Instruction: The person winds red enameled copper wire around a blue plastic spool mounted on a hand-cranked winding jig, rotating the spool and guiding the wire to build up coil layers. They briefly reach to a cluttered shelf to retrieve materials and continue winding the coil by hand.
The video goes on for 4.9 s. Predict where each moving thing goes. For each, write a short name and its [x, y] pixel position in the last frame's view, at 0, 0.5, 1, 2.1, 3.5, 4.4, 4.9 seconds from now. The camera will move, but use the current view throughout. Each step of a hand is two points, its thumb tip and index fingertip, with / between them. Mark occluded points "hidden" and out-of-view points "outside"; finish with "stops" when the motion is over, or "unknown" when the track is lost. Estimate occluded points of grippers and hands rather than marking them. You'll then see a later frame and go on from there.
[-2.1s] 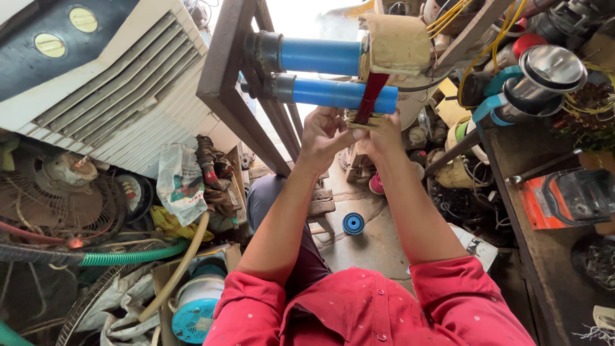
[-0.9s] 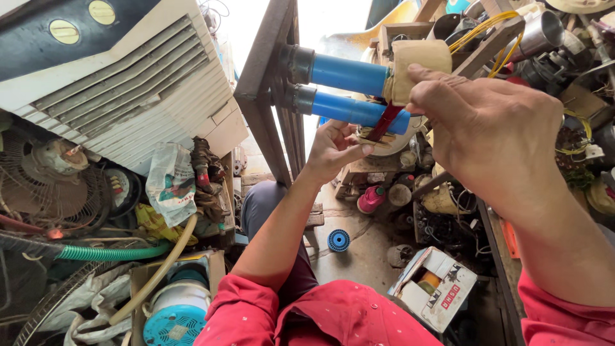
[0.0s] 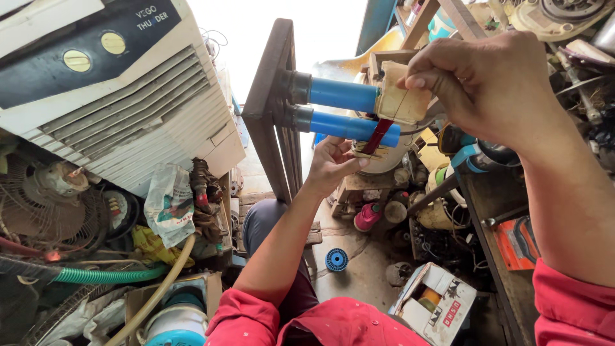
winding jig with blue pipes and cream former: [341, 95] [341, 95] [341, 95] [341, 95] [370, 119] stops
red enameled copper wire: [378, 136] [375, 135] [375, 135] [368, 134] [373, 155] [357, 160] [392, 154]
left hand: [365, 162]/[362, 129] [363, 162]/[360, 130] [364, 163]/[361, 133] [355, 162]/[355, 136] [382, 142]/[405, 91] [385, 143]/[402, 97] [387, 144]/[407, 98]
right hand: [411, 71]/[418, 72] [408, 58]/[409, 63] [409, 42]/[406, 48] [365, 176]/[368, 190] [354, 183]/[355, 188] [351, 185]/[347, 187] [436, 83]/[434, 92]

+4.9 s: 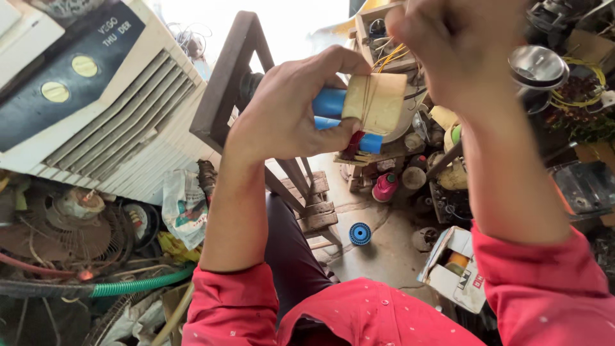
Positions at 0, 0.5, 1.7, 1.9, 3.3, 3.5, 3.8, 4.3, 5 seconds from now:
winding jig with blue pipes and cream former: [329, 103] [309, 103] [271, 91] [263, 90] [289, 88] [293, 89] [296, 81] [311, 98] [332, 116]
red enameled copper wire: [357, 136] [327, 140] [306, 131] [304, 128] [315, 105] [338, 98] [365, 88] [363, 97] [374, 118]
left hand: [349, 127]/[359, 71] [358, 126]/[366, 72] [323, 95]/[315, 43] [313, 97]/[305, 43] [302, 101]/[283, 60] [306, 105]/[291, 61] [312, 98]/[302, 44] [328, 110]/[320, 58] [344, 132]/[344, 82]
right hand: [391, 47]/[391, 58] [334, 145]/[333, 131] [318, 151]/[324, 120] [335, 146]/[346, 120] [370, 169]/[369, 158] [337, 39]/[331, 47] [343, 219]/[344, 222] [329, 184]/[339, 184] [391, 99]/[399, 70]

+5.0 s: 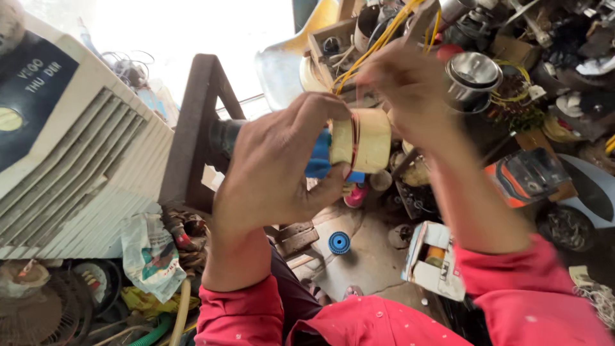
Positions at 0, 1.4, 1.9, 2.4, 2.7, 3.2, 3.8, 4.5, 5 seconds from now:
winding jig with blue pipes and cream former: [321, 150] [317, 167] [325, 163] [320, 165] [322, 169] [314, 164] [315, 167] [322, 171] [321, 172]
red enameled copper wire: [355, 140] [364, 149] [370, 147] [359, 151] [358, 158] [366, 150] [358, 154] [364, 158] [359, 160]
left hand: [341, 167]/[336, 119] [345, 193]/[342, 131] [340, 190]/[347, 128] [340, 186]/[342, 135] [345, 192]/[347, 137] [342, 186]/[334, 130] [339, 190]/[342, 130] [340, 196]/[347, 136] [345, 197]/[348, 139]
right hand: [369, 121]/[372, 92] [331, 178]/[333, 152] [320, 222]/[321, 197] [323, 267]/[340, 260] [338, 157]/[343, 129] [329, 188]/[333, 161] [356, 249]/[353, 246] [366, 143]/[368, 129] [351, 157]/[352, 138]

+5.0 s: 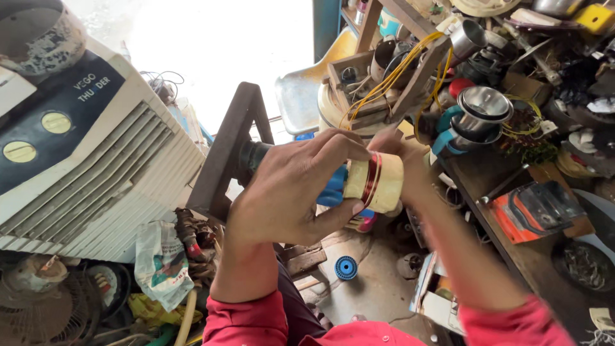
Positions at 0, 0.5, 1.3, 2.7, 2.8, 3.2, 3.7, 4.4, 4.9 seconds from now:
winding jig with blue pipes and cream former: [335, 183] [334, 188] [320, 166] [324, 181] [324, 180] [322, 183] [323, 180] [331, 170] [338, 176]
red enameled copper wire: [371, 180] [374, 183] [359, 160] [371, 178] [371, 175] [362, 186] [360, 182] [372, 170] [378, 174]
left hand: [356, 208]/[362, 154] [350, 213]/[359, 163] [339, 189]/[340, 140] [342, 204]/[348, 148] [341, 204]/[347, 148] [340, 212]/[347, 155] [338, 204]/[345, 153] [350, 194]/[351, 140] [356, 198]/[358, 149]
right hand: [363, 176]/[365, 159] [352, 181]/[356, 172] [394, 174]/[399, 135] [396, 165]/[396, 170] [362, 169]/[363, 152] [368, 161]/[370, 166] [372, 150]/[369, 151] [364, 283]/[358, 276] [407, 295]/[407, 285]

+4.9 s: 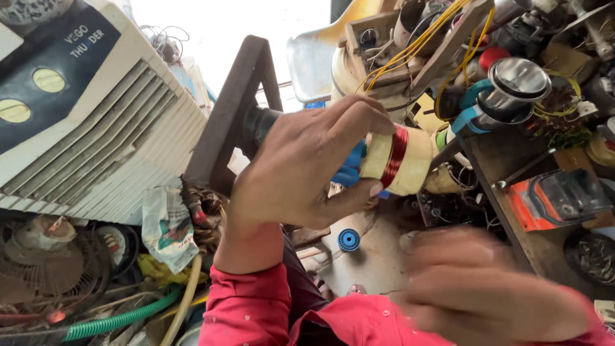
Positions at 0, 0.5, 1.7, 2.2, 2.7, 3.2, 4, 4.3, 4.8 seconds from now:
winding jig with blue pipes and cream former: [352, 161] [351, 164] [343, 169] [349, 175] [350, 175] [348, 166] [352, 169] [351, 161] [348, 163]
left hand: [371, 187]/[378, 131] [382, 188]/[381, 128] [357, 198]/[380, 135] [360, 207]/[382, 146] [361, 204]/[386, 145] [362, 199]/[383, 136] [368, 194]/[384, 131] [364, 192]/[379, 128] [363, 192]/[380, 130]
right hand: [414, 288]/[416, 278] [416, 245]/[426, 249] [344, 173]/[348, 157] [351, 197]/[356, 187] [349, 197]/[356, 180] [343, 192]/[356, 170] [397, 132]/[400, 127] [367, 259]/[383, 258] [379, 239]/[382, 237]

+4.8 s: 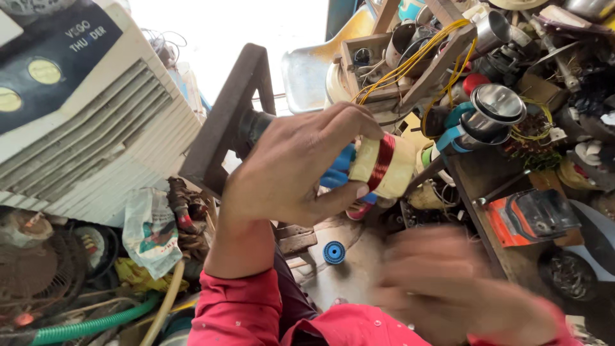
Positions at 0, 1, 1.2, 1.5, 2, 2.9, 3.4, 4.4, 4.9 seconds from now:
winding jig with blue pipes and cream former: [341, 161] [339, 141] [340, 147] [336, 143] [337, 145] [336, 143] [338, 148] [340, 152] [340, 153]
red enameled copper wire: [381, 162] [378, 137] [374, 144] [372, 140] [376, 142] [370, 142] [377, 147] [384, 148] [383, 149]
left hand: [354, 190]/[373, 131] [362, 160]/[367, 111] [364, 167]/[370, 117] [357, 161]/[360, 114] [354, 167]/[353, 122] [360, 166]/[363, 115] [358, 171]/[369, 116] [351, 175]/[370, 117] [354, 179]/[371, 117]
right hand: [366, 243]/[369, 241] [380, 233]/[379, 229] [368, 141]/[377, 122] [391, 219]/[392, 207] [383, 206]/[389, 213] [344, 233]/[353, 236] [339, 239]/[350, 240] [345, 229]/[350, 229] [354, 247]/[361, 247]

